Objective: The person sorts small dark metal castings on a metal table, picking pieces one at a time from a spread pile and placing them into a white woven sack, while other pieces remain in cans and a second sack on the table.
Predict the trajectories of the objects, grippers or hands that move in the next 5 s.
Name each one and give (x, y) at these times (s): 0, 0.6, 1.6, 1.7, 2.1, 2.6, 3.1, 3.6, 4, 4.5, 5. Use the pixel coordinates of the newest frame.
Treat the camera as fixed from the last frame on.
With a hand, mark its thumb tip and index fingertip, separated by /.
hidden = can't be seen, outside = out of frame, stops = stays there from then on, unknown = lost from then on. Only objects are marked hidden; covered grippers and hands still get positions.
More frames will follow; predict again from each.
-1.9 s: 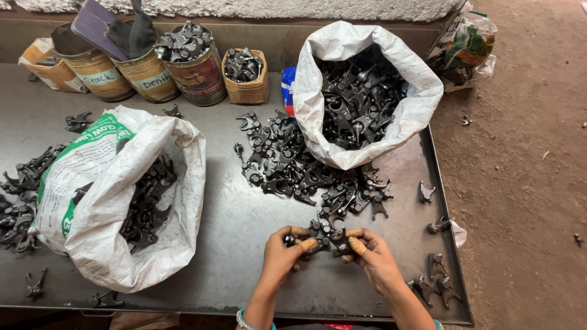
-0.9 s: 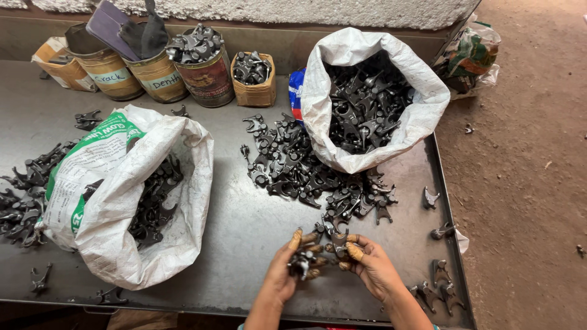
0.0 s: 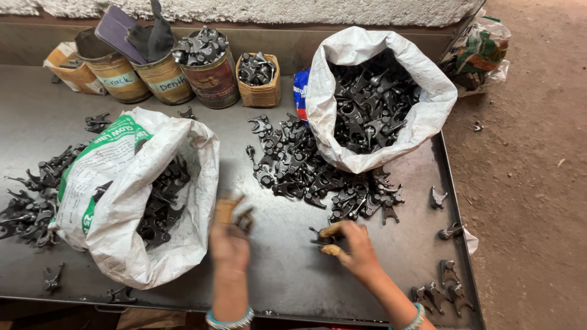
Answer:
handful of dark metal castings: hidden (315, 238) (323, 256) (316, 253) (289, 246) (320, 254) (282, 251) (289, 254) (312, 257) (298, 248) (308, 252)
dark forked metal casting: hidden hidden hidden hidden hidden hidden hidden hidden (355, 229) (355, 248) (369, 234)
left hand: (229, 206)/(232, 194) (306, 235)/(304, 226) (310, 231)/(327, 237) (303, 227)/(319, 235) (284, 230)/(289, 220) (302, 231)/(321, 233) (271, 226)/(287, 229) (280, 228)/(294, 228) (306, 231)/(321, 227) (278, 222)/(304, 226) (288, 223)/(317, 229)
right hand: (323, 249)/(326, 234) (342, 247)/(346, 229) (342, 227)/(342, 222) (337, 229)/(340, 210) (344, 257)/(342, 235) (339, 240)/(336, 225) (336, 265)/(334, 255) (340, 253)/(336, 237) (368, 224)/(361, 218) (341, 257)/(358, 225) (384, 231)/(369, 223)

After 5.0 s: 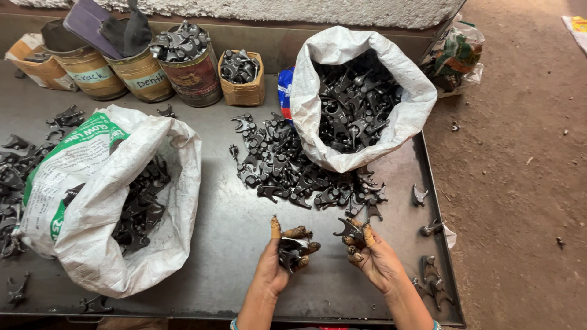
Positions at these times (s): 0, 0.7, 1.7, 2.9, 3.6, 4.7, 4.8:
handful of dark metal castings: (293, 252) (180, 213) hidden hidden hidden hidden hidden
handful of dark metal castings: hidden hidden hidden hidden (286, 247) (284, 261) (283, 262)
left hand: (272, 223)/(302, 229) (150, 207)/(168, 190) (263, 197)/(247, 178) (291, 265)/(270, 239) (303, 242)/(291, 233) (267, 235)/(294, 237) (261, 232)/(293, 237)
right hand: (367, 229)/(353, 222) (316, 220)/(323, 191) (343, 246)/(345, 229) (344, 263)/(346, 241) (366, 241)/(357, 241) (346, 255)/(350, 239) (353, 248)/(355, 235)

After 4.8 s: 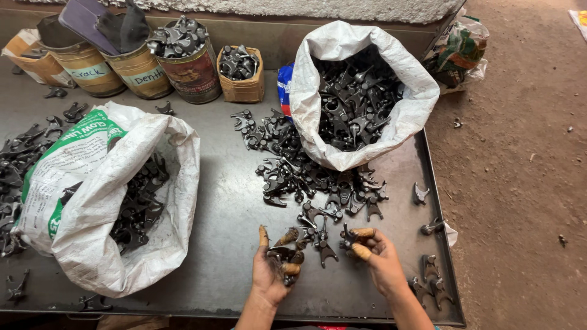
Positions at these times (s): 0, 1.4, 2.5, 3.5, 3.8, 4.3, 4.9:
handful of dark metal castings: (283, 259) (298, 269) hidden hidden hidden hidden hidden
handful of dark metal castings: hidden hidden hidden (303, 254) (273, 247) (292, 243) (301, 255)
left hand: (260, 230)/(293, 234) (299, 237)/(313, 244) (280, 225)/(276, 213) (296, 237)/(305, 235) (281, 241)/(279, 231) (288, 243)/(288, 229) (288, 235)/(304, 239)
right hand: (354, 245)/(355, 233) (347, 244)/(341, 233) (361, 224)/(349, 224) (331, 236)/(335, 216) (331, 236)/(338, 220) (367, 230)/(356, 224) (342, 228)/(354, 216)

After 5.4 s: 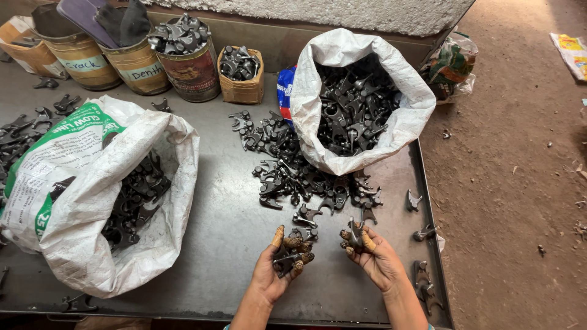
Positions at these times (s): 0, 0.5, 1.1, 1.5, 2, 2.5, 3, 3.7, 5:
handful of dark metal castings: (289, 257) (302, 263) (280, 255) (301, 266) (307, 270) (293, 266) (133, 193) hidden hidden
dark forked metal casting: hidden hidden (334, 241) (337, 251) (330, 253) hidden hidden hidden hidden
dark forked metal casting: hidden hidden (302, 226) (302, 226) (302, 226) (302, 226) (334, 230) (330, 252) hidden
left hand: (277, 238)/(293, 240) (291, 241)/(309, 244) (274, 243)/(278, 237) (301, 243)/(308, 245) (309, 247)/(316, 250) (281, 238)/(302, 246) (111, 206)/(126, 183) (301, 251)/(304, 243) (240, 232)/(254, 233)
right hand: (364, 232)/(355, 225) (328, 246)/(321, 236) (328, 249)/(328, 232) (350, 254)/(350, 228) (342, 246)/(333, 241) (310, 240)/(312, 226) (332, 241)/(334, 223) (342, 250)/(344, 227) (289, 246)/(291, 231)

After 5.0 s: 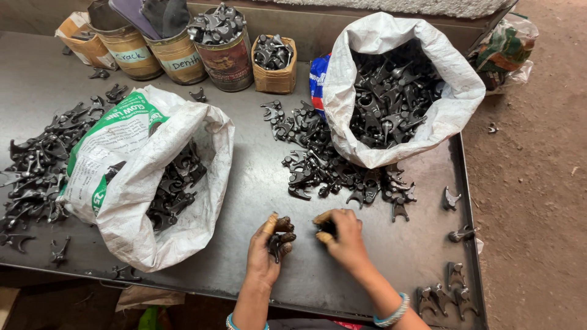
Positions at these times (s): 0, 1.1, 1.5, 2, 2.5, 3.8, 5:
handful of dark metal castings: (279, 242) (322, 253) (288, 237) (314, 246) (317, 251) (321, 249) (257, 197)
dark forked metal casting: (326, 227) (340, 231) (338, 229) (350, 242) (351, 248) (361, 244) outside
left hand: (270, 219)/(284, 221) (317, 226)/(328, 231) (278, 215)/(289, 221) (325, 235)/(325, 234) (322, 233)/(327, 237) (323, 223)/(332, 233) (272, 192)/(263, 169)
right hand: (317, 236)/(320, 221) (353, 235)/(352, 224) (339, 242)/(339, 217) (349, 253)/(353, 228) (354, 257)/(352, 241) (360, 253)/(371, 232) (513, 318)/(543, 321)

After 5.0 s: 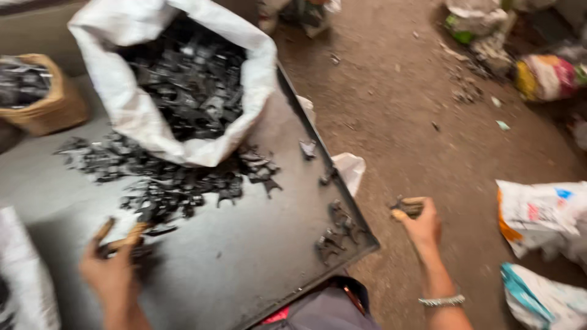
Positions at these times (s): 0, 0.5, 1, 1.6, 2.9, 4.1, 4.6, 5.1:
handful of dark metal castings: (119, 249) (130, 256) (158, 246) (212, 247) (225, 270) (219, 263) hidden hidden
dark forked metal casting: (406, 207) (374, 267) hidden hidden hidden hidden hidden hidden
dark forked metal casting: hidden hidden hidden (254, 211) (270, 222) hidden hidden hidden
left hand: (135, 234)/(109, 216) (148, 237)/(111, 212) (157, 233)/(141, 206) (231, 244)/(209, 223) (209, 254)/(222, 245) (192, 248)/(220, 235) (153, 229)/(108, 206) (225, 239)/(198, 208)
right hand: (389, 209)/(406, 199) (364, 244)/(366, 244) (264, 203)/(263, 183) (245, 211)/(248, 205) (278, 221)/(267, 214) (224, 230)/(221, 217) (223, 233)/(223, 220) (280, 220)/(274, 215)

